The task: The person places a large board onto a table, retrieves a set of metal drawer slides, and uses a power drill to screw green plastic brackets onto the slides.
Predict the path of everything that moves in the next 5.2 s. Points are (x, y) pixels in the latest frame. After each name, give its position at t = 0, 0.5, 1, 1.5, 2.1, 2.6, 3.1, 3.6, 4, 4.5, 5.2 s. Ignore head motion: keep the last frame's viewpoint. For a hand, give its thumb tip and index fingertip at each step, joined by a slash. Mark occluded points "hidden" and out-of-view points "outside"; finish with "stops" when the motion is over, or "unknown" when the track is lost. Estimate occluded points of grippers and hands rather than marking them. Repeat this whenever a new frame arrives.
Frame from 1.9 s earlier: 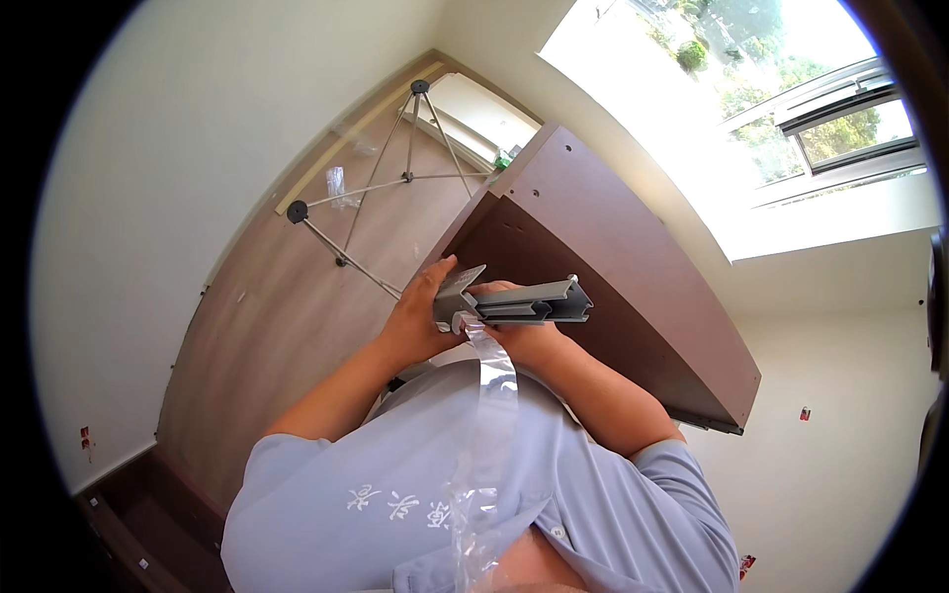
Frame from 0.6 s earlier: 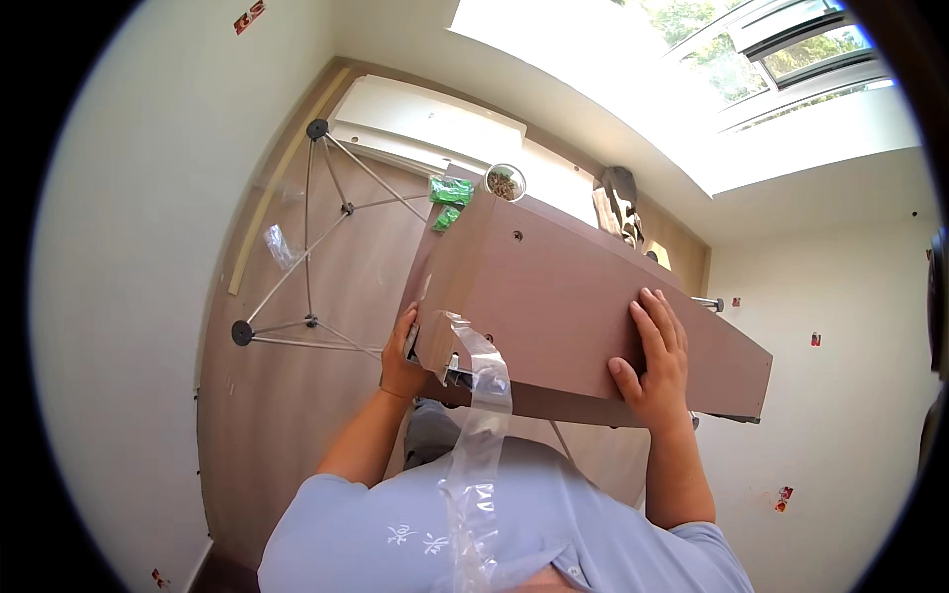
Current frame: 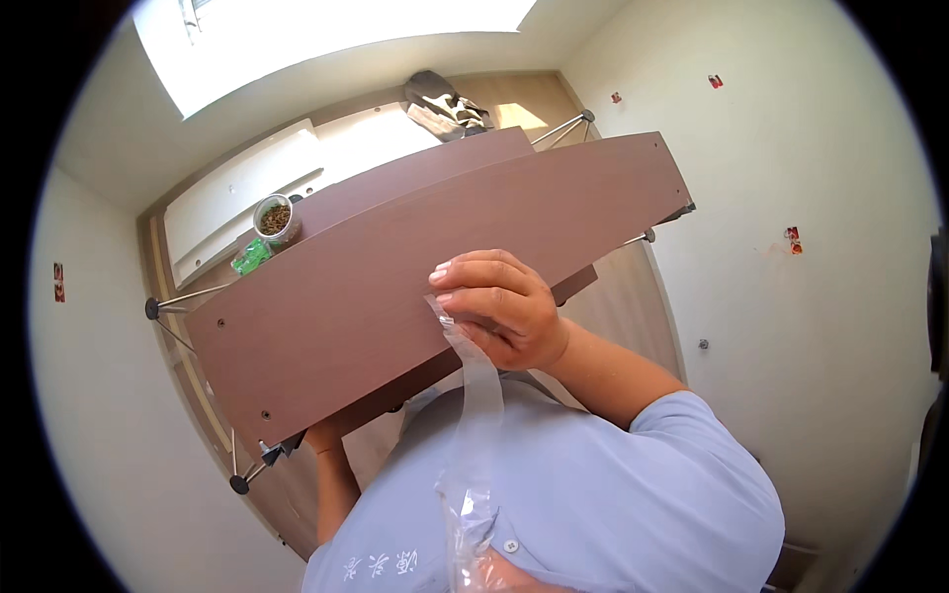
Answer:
large brown wooden drawer: (437, 267) (437, 267) (480, 254) (462, 266) (483, 264) (489, 285) (490, 330) (496, 316) (491, 321) (474, 326) (476, 319)
metal drawer slide: (282, 448) (263, 424) (236, 472) (241, 472) (287, 452) (289, 457) (296, 477) (312, 430) (321, 427) (314, 446) (308, 445)
left hand: (323, 394)/(305, 390) (292, 416)/(260, 407) (282, 409)/(267, 407) (288, 417)/(268, 415) (322, 443)/(293, 434) (325, 451)/(300, 443) (327, 478)/(310, 469) (332, 431)/(321, 430) (338, 427)/(326, 426) (327, 442)/(317, 440) (330, 442)/(314, 439)
right hand: (458, 327)/(453, 302) (632, 244)/(654, 224) (611, 234)/(618, 215) (622, 223)/(625, 213) (629, 229)/(633, 217) (633, 224)/(637, 219) (629, 237)/(630, 227) (627, 239)/(626, 233) (619, 245)/(618, 239) (599, 230)/(600, 225) (603, 245)/(603, 236)

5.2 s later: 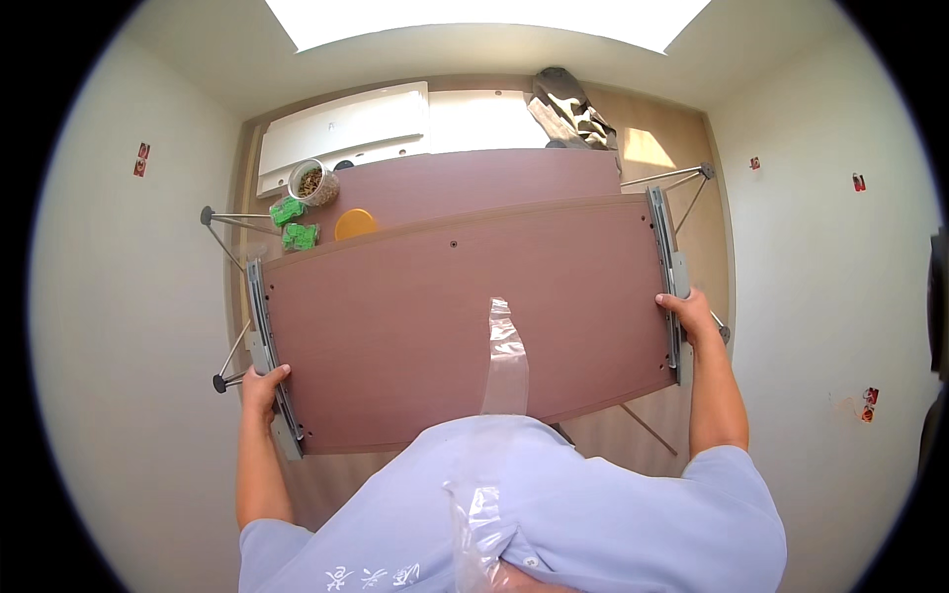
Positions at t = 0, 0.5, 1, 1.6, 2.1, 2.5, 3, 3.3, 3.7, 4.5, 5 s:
large brown wooden drawer: (474, 322) (470, 312) (467, 305) (493, 303) (492, 288) (490, 290) (468, 308) (454, 312) stops
metal drawer slide: (268, 360) (265, 339) (265, 330) (251, 320) (247, 318) (254, 326) (265, 338) (272, 336) (277, 329) stops
clear plastic tub of screws: (313, 184) (313, 184) (313, 184) (313, 184) (313, 184) (313, 184) (313, 184) (313, 184) (313, 184) (321, 186) (365, 281)
left hand: (286, 368)/(278, 360) (283, 345)/(271, 336) (280, 337)/(261, 329) (274, 398)/(266, 391) (270, 390)/(264, 383) (274, 394)/(266, 387) (295, 414)/(287, 413) (302, 412)/(290, 403) (246, 401)/(239, 394) (332, 202)/(330, 193) (358, 319)/(359, 316)
right hand: (660, 299)/(668, 291) (663, 297)/(669, 289) (660, 292)/(667, 281) (678, 358)/(667, 347) (664, 348)/(659, 335) (664, 340)/(660, 329) (685, 344)/(674, 333) (692, 337)/(681, 324) (704, 345)/(714, 335) (546, 370)/(557, 339) (551, 368)/(559, 338)

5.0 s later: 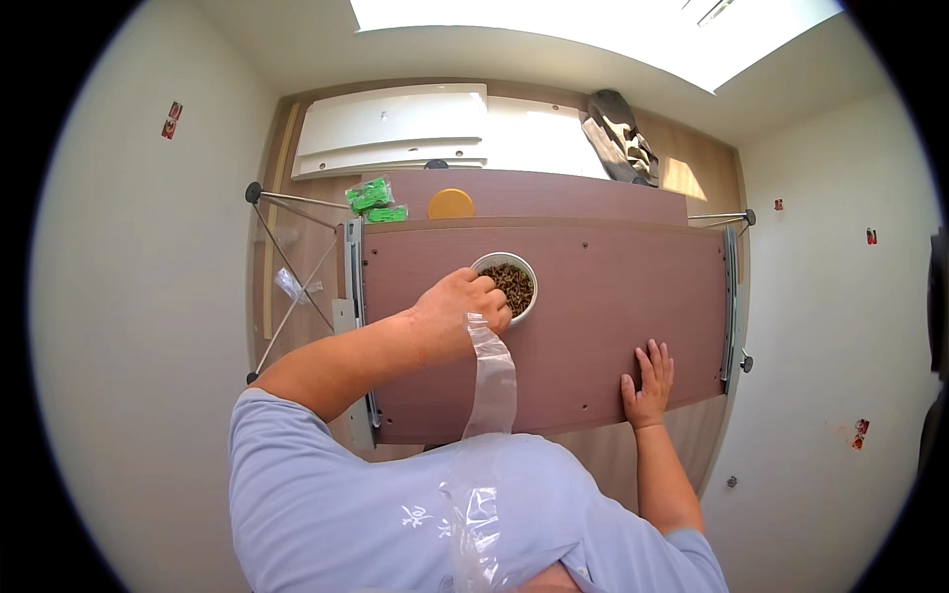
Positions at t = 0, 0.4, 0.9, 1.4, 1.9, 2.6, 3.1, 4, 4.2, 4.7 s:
large brown wooden drawer: (549, 323) (549, 323) (549, 323) (549, 323) (549, 323) (551, 322) (558, 308) (550, 305) (548, 305) (561, 299)
metal drawer slide: (354, 334) (354, 334) (354, 334) (354, 334) (354, 334) (355, 332) (355, 305) (358, 314) (357, 315) (355, 321)
clear plastic tub of screws: (503, 288) (513, 313) stops
bag of green plastic brackets: (369, 194) (369, 194) (387, 192) (395, 178) (409, 155) (450, 240) stops
bag of green plastic brackets: (385, 213) (385, 213) (392, 218) (395, 206) (409, 177) (446, 290) stops
left hand: (480, 324)/(481, 321) (369, 148)/(358, 128) (377, 234)/(399, 192) (377, 224)/(403, 189) (398, 199)/(415, 157) (364, 319)/(340, 285) (368, 288)/(350, 260) (367, 329)/(348, 311) (353, 357)/(356, 347) (362, 403)/(333, 387)
right hand: (626, 377)/(638, 351) (628, 381)/(640, 353) (629, 381)/(640, 355) (628, 381)/(640, 355) (624, 381)/(637, 355) (626, 377)/(639, 349) (626, 366)/(639, 340) (627, 349)/(640, 324) (627, 348)/(639, 323) (629, 416)/(635, 396)

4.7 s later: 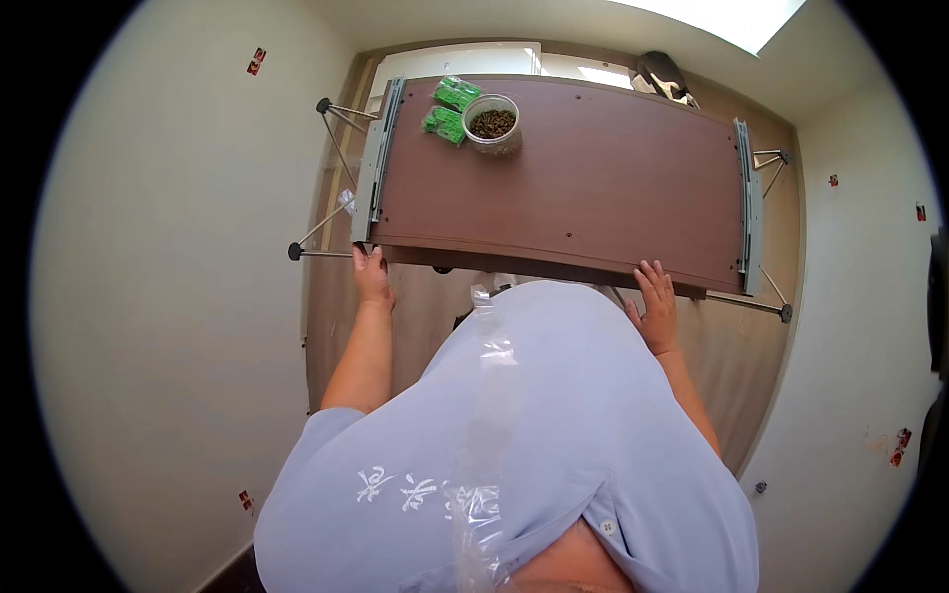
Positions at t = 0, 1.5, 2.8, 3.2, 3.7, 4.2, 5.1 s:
left hand: (375, 249)/(356, 239) (423, 492)/(418, 485) (491, 556)/(499, 552) (483, 590)/(486, 587) (477, 573)/(484, 570) (444, 583)/(452, 581) (428, 566)/(438, 562)
right hand: (630, 297)/(635, 271) (597, 404)/(598, 398) (399, 549)/(399, 548) (372, 531)/(371, 524) (387, 537)/(389, 531) (388, 515)/(391, 510) (335, 538)/(336, 536)

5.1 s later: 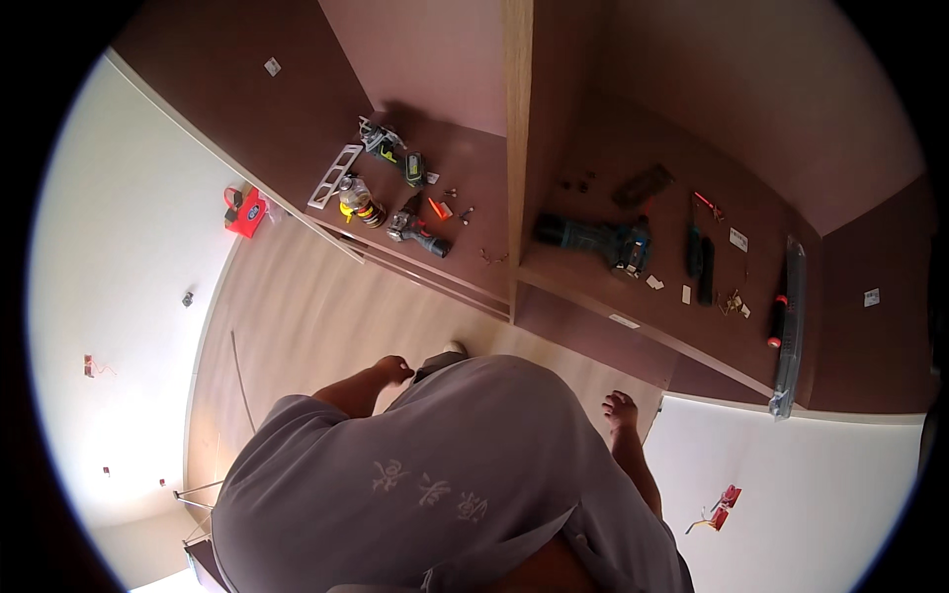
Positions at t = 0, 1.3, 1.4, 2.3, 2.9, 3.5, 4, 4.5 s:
left hand: (415, 374)/(407, 372) (422, 291)/(418, 291) (438, 295)/(433, 294) (517, 341)/(516, 338) (456, 439)/(460, 434) (351, 533)/(356, 530) unknown
right hand: (609, 397)/(611, 393) (472, 478)/(475, 475) (453, 473)/(456, 470) (406, 494)/(412, 494) (305, 413)/(308, 411) (253, 431)/(255, 430) (252, 493)/(255, 488) (353, 443)/(358, 440)

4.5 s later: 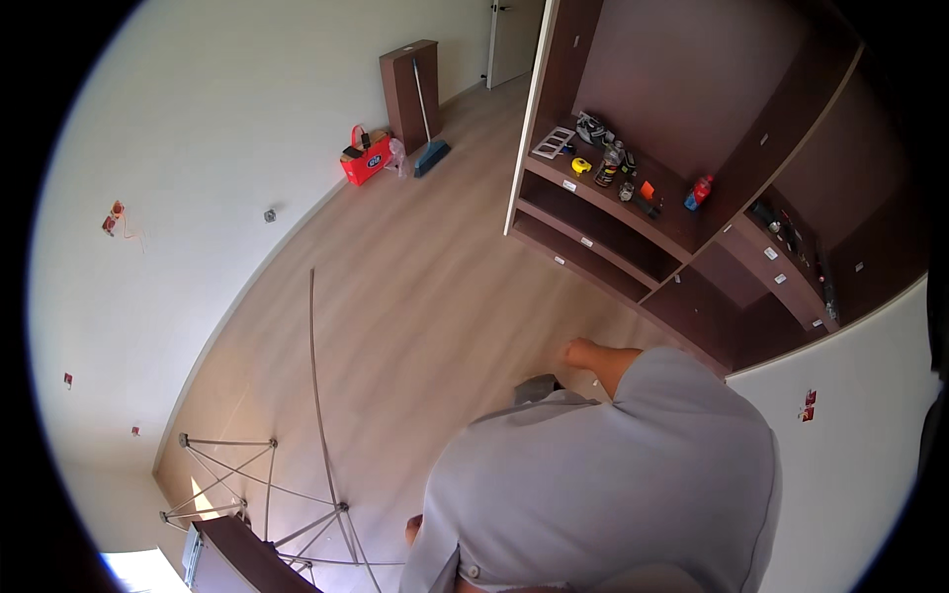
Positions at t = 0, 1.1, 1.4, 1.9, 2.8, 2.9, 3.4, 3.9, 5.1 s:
blue and black cordless drill: (761, 214) (761, 214) (761, 214) (749, 217) (632, 317) (610, 316) (465, 403) (296, 481) outside
right hand: (563, 360)/(563, 360) (692, 324)/(691, 326) (756, 244)/(759, 238) (755, 224)/(752, 213) (638, 325)/(631, 316) (624, 325)/(614, 317) (502, 352)/(491, 346) (310, 474)/(295, 480) outside

